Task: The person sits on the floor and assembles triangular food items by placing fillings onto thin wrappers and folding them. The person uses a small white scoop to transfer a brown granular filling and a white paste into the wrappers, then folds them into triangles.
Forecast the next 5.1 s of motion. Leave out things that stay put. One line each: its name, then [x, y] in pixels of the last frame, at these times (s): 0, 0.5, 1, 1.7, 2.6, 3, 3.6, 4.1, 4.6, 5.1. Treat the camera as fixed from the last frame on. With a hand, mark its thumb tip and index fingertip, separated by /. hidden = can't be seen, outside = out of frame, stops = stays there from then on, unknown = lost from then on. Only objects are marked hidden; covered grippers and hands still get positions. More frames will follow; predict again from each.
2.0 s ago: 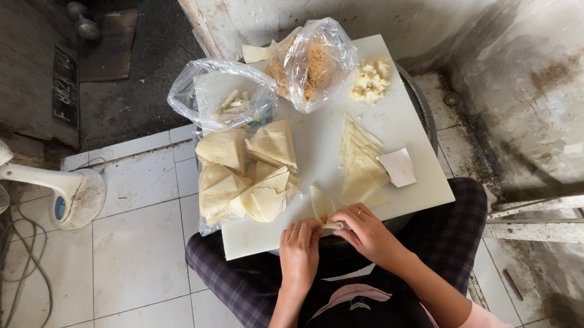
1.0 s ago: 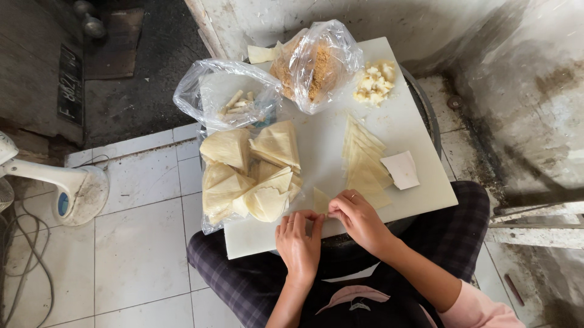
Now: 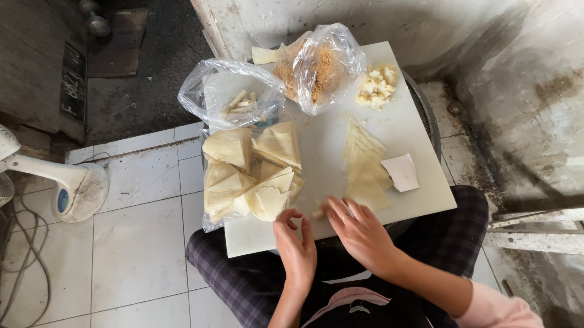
white paper scoop: [401, 172] [401, 172] [401, 172] [401, 172] [337, 68] [323, 74] [355, 95] [383, 180] [373, 197] [414, 171]
thin pastry wrapper: [319, 213] [317, 201] [319, 208] [238, 95] stops
left hand: [308, 218]/[294, 212] [304, 220]/[292, 208] [312, 221]/[291, 206] [323, 218]/[314, 212] [350, 200]/[343, 202] [352, 200]/[345, 198] [355, 203]/[346, 196] [354, 205]/[345, 195] [353, 205]/[344, 195] [350, 211]/[346, 200]
right hand: [342, 228]/[329, 204] [339, 207]/[321, 195] [331, 207]/[322, 193] [353, 125]/[351, 117] [351, 72]/[349, 69] [330, 85]/[333, 81] [367, 106]/[373, 101] [398, 186]/[399, 184] [394, 204]/[397, 197] [398, 204]/[409, 199]

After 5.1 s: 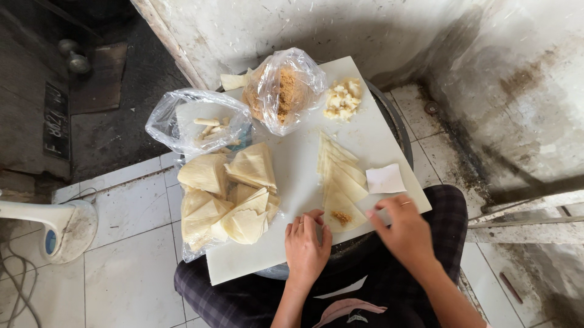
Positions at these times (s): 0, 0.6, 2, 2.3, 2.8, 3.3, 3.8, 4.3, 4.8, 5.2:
white paper scoop: [385, 179] [385, 179] [385, 179] [385, 179] [385, 179] [385, 179] [385, 179] [361, 135] [286, 105] [320, 118]
thin pastry wrapper: [343, 214] [339, 211] [339, 215] [339, 218] [332, 197] [305, 152] [208, 127] stops
left hand: [325, 228]/[320, 217] [333, 228]/[330, 223] [333, 220]/[329, 216] [336, 221]/[326, 219] [322, 210]/[311, 200] [329, 207]/[318, 207] [323, 205]/[311, 205] [314, 212]/[310, 207] [319, 210]/[310, 207] [318, 214]/[308, 203]
right hand: [372, 216]/[382, 209] [350, 230]/[352, 210] [346, 222]/[345, 214] [346, 222]/[350, 219] [347, 193]/[335, 170] [309, 158]/[309, 150] [351, 142]/[350, 130] [380, 136]/[384, 132] [296, 99]/[295, 98] [334, 117]/[336, 113]

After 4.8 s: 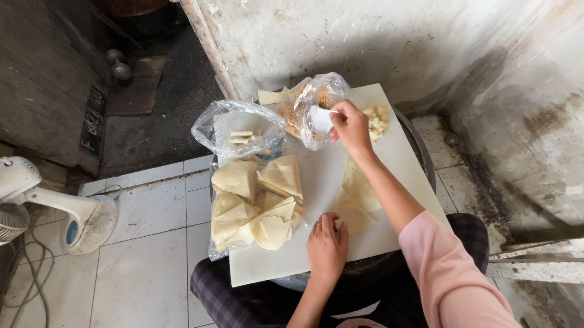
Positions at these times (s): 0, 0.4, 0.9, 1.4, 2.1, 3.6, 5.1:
white paper scoop: [321, 119] [354, 134] [370, 215] [397, 198] stops
thin pastry wrapper: [353, 216] [353, 216] [353, 216] [353, 216] [356, 215] [350, 221] [250, 135]
left hand: [344, 224]/[336, 219] [342, 227]/[333, 215] [342, 230]/[334, 216] [346, 234]/[338, 219] [350, 230]/[346, 228] [344, 227]/[341, 227] [344, 227]/[336, 216]
right hand: [331, 114]/[331, 114] [368, 135]/[369, 132] [386, 210]/[384, 206] [413, 197]/[417, 183] [362, 226]/[361, 215] [359, 226]/[354, 221] [281, 147]/[277, 140]

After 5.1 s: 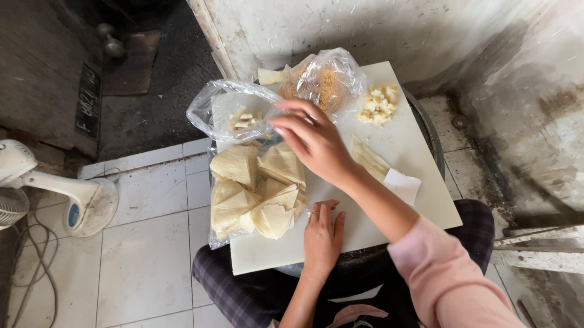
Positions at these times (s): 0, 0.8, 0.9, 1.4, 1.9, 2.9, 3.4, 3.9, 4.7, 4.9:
white paper scoop: [402, 186] [403, 159] [383, 134] [324, 101] [358, 128] [400, 201] stops
thin pastry wrapper: hidden [358, 209] [358, 209] [358, 209] [358, 209] [358, 209] [350, 216] [344, 211] stops
left hand: [343, 214]/[335, 204] [351, 212]/[336, 211] [344, 210]/[330, 206] [340, 210]/[331, 210] [339, 216]/[330, 207] [335, 230]/[330, 220] [342, 240]/[338, 226] [337, 226]/[335, 225] [341, 220]/[336, 221] [340, 219]/[335, 219]
right hand: [277, 132]/[273, 124] [418, 159]/[421, 160] [400, 135]/[402, 133] [333, 94]/[333, 93] [374, 126]/[373, 122] [413, 192]/[411, 186] [365, 227]/[369, 219] [349, 229]/[347, 215] [351, 218]/[351, 213] [352, 218]/[350, 213]

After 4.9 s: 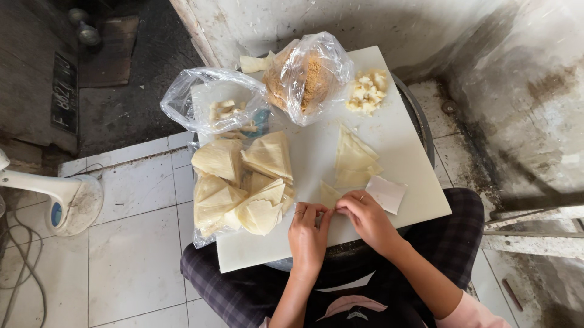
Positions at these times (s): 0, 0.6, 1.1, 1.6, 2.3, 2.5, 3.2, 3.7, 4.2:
white paper scoop: [386, 193] [386, 193] [386, 193] [386, 193] [386, 193] [385, 196] [309, 90] [342, 99] [378, 157]
thin pastry wrapper: [331, 203] [329, 208] [322, 187] [306, 157] [227, 107] hidden hidden hidden hidden
left hand: [330, 211]/[324, 212] [328, 215]/[317, 214] [317, 211]/[305, 202] [321, 211]/[309, 201] [335, 198]/[324, 188] [345, 180]/[332, 175] [342, 171]/[332, 167] [343, 171]/[334, 169] [342, 173]/[337, 170]
right hand: [341, 210]/[340, 205] [338, 213]/[338, 209] [337, 183]/[320, 161] [316, 165]/[313, 154] [385, 182]/[391, 167] [383, 194]/[393, 185] [315, 83]/[311, 77] [353, 99]/[348, 95] [385, 153]/[381, 144]

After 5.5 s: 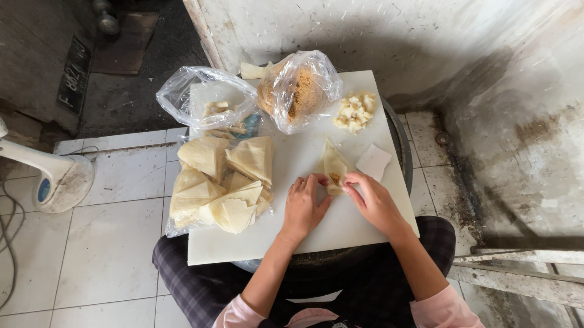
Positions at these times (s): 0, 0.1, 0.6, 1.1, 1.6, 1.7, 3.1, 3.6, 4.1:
thin pastry wrapper: [335, 175] [335, 175] [332, 168] [335, 168] [332, 169] [331, 169] [327, 157] [253, 101] [206, 103]
left hand: [329, 197]/[324, 182] [329, 195]/[327, 186] [324, 173]/[323, 171] [329, 179]/[325, 177] [322, 173]/[322, 169] [323, 172]/[321, 170] [315, 166]/[303, 164] [320, 172]/[319, 169] [313, 163]/[304, 153]
right hand: [347, 188]/[349, 175] [346, 188]/[345, 173] [338, 174]/[341, 167] [347, 177]/[342, 170] [339, 173]/[339, 167] [339, 173]/[337, 167] [344, 166]/[325, 142] [247, 113]/[247, 106] [369, 142]/[374, 131]

